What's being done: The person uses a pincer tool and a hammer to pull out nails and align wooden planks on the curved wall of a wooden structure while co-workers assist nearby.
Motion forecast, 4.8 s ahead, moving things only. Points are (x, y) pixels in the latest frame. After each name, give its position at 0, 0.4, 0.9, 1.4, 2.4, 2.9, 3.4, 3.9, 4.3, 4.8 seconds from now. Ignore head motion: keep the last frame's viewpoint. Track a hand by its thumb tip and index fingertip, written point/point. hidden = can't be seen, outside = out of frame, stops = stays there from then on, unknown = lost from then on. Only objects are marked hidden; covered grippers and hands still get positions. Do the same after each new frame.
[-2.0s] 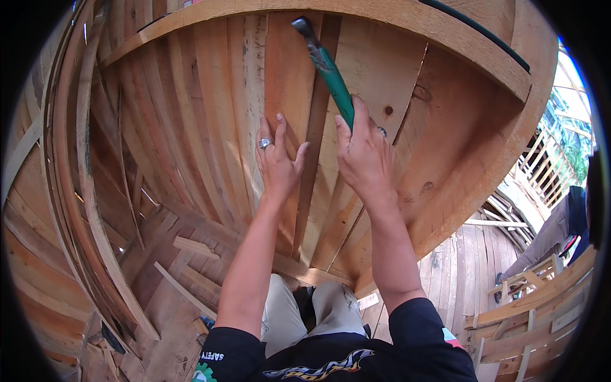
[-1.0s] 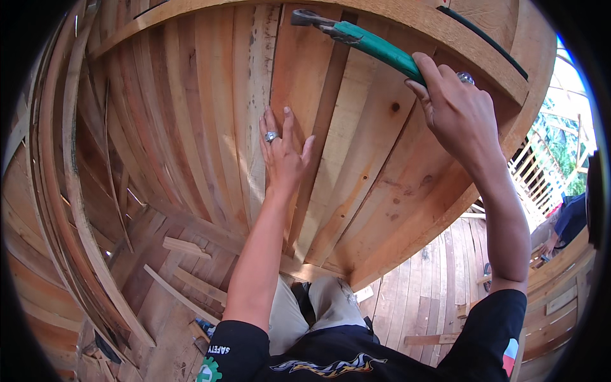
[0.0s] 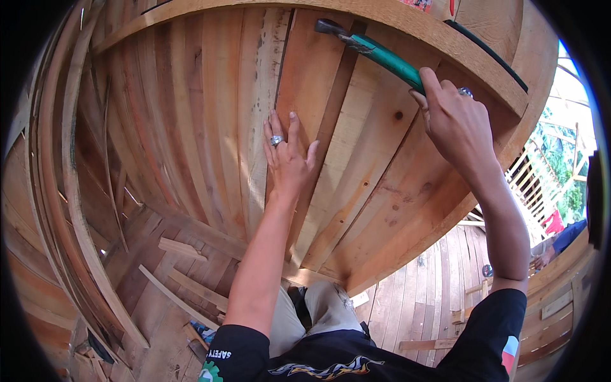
green-handled pincers: (382, 56) (374, 52) (381, 59) (386, 51) (392, 59) (395, 58) (381, 66) (375, 62) (375, 60) (357, 132)
right hand: (417, 92)/(430, 82) (410, 90)/(424, 84) (423, 97)/(437, 90) (421, 91)/(432, 84) (426, 97)/(440, 92) (427, 93)/(438, 88) (420, 102)/(431, 96) (420, 98)/(431, 93) (415, 92)/(428, 87) (351, 165)/(351, 156)

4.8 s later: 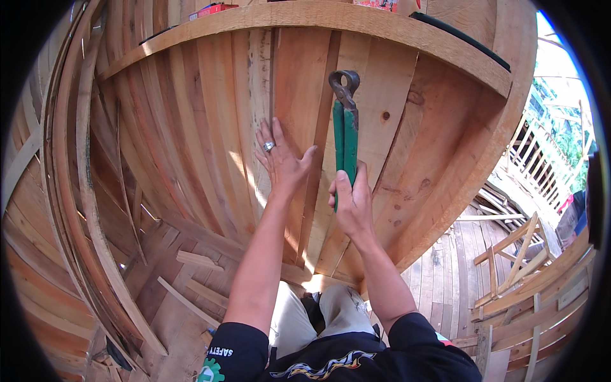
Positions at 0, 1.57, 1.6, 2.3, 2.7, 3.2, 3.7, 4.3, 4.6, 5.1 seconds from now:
green-handled pincers: (345, 138) (323, 123) (325, 125) (318, 93) (329, 101) (334, 100) (324, 107) (320, 97) (330, 97) (324, 97)
left hand: (312, 149)/(274, 121) (306, 153)/(273, 118) (306, 153)/(273, 118) (298, 146)/(272, 118) (295, 145)/(272, 119) (297, 145)/(270, 118) (302, 148)/(271, 117) unknown
right hand: (341, 171)/(343, 162) (321, 161)/(320, 152) (321, 161)/(321, 152) (309, 131)/(309, 127) (308, 137)/(310, 130) (311, 134)/(308, 132) (302, 144)/(305, 135) (308, 135)/(308, 129) (309, 135)/(311, 126) (311, 135)/(309, 133)

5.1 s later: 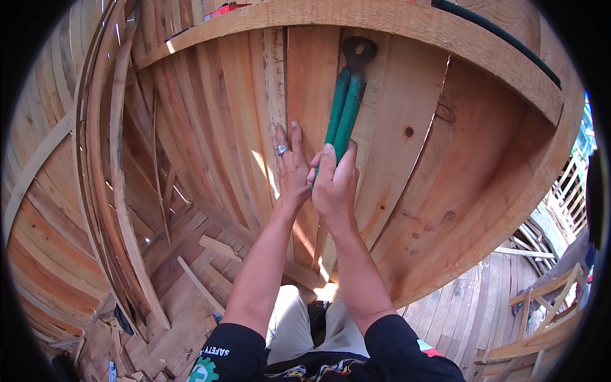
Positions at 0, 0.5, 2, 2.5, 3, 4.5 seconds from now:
green-handled pincers: (346, 107) (348, 109) (339, 113) (331, 107) (352, 156) (311, 258)
left hand: (318, 152)/(293, 124) (320, 156)/(294, 125) (320, 157)/(293, 127) (318, 153)/(293, 124) (330, 158)/(296, 123) (303, 180)/(304, 146)
right hand: (326, 149)/(327, 146) (323, 148)/(329, 143) (326, 149)/(326, 149) (322, 147)/(322, 148) (331, 200)/(330, 189) (316, 277)/(326, 270)

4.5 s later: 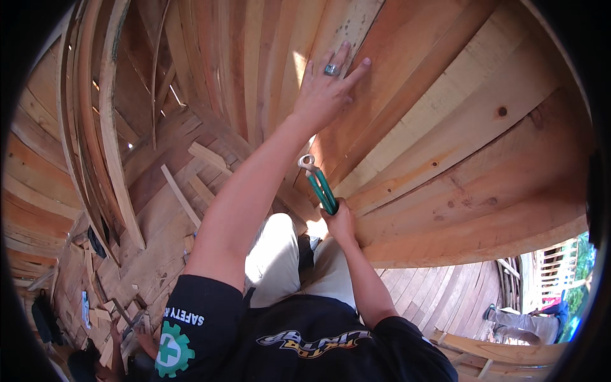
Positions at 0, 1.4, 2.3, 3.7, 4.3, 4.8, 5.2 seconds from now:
green-handled pincers: (321, 186) (434, 17) (493, 50) (507, 25) (516, 38) (507, 22) (522, 42)
left hand: (347, 98)/(368, 63) (378, 109)/(375, 55) (380, 107)/(375, 54) (382, 113)/(387, 77) (393, 118)/(396, 81) (383, 114)/(386, 79) (377, 115)/(384, 77)
right hand: (321, 210)/(333, 204) (426, 42)/(440, 52) (486, 68)/(497, 78) (551, 102)/(518, 30) (555, 119)/(530, 56) (548, 97)/(520, 31) (534, 86)/(522, 36)

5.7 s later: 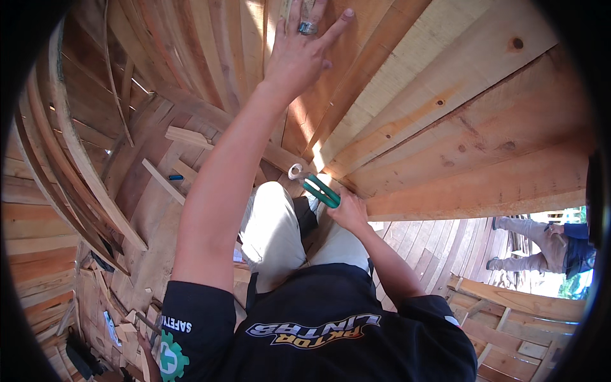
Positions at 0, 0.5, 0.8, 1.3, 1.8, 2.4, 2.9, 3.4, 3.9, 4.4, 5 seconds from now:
green-handled pincers: (319, 188) (295, 178) (294, 176) (284, 164) (280, 169) (287, 166) (301, 186) (257, 154) (263, 156) (268, 175) (329, 205)
left hand: (326, 61)/(349, 12) (319, 65)/(347, 11) (319, 63)/(352, 10) (323, 65)/(352, 12) (322, 62)/(353, 12) (322, 62)/(352, 15) (315, 46)/(276, 3) (317, 73)/(275, 38) (315, 74)/(279, 55) (310, 75)/(274, 54) (358, 70)/(299, 12)
right hand: (329, 206)/(338, 195) (300, 192)/(307, 183) (302, 188)/(309, 180) (291, 178)/(295, 167) (289, 184)/(292, 170) (291, 183)/(298, 175) (304, 200)/(312, 195) (254, 167)/(266, 161) (253, 167)/(266, 165) (265, 189)/(273, 181) (328, 223)/(333, 215)

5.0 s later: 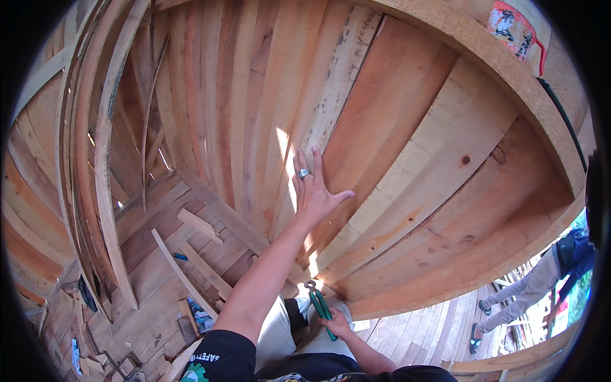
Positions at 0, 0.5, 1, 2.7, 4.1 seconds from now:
green-handled pincers: (320, 306) (319, 307) (324, 307) (551, 282) hidden
left hand: (352, 195)/(313, 146) (348, 192)/(312, 145) (381, 211)/(369, 168) (300, 300)/(294, 286) (184, 267)/(181, 262)
right hand: (318, 321)/(323, 315) (319, 322)/(325, 315) (323, 324)/(330, 315) (539, 249)/(539, 246) (542, 248)/(544, 242)

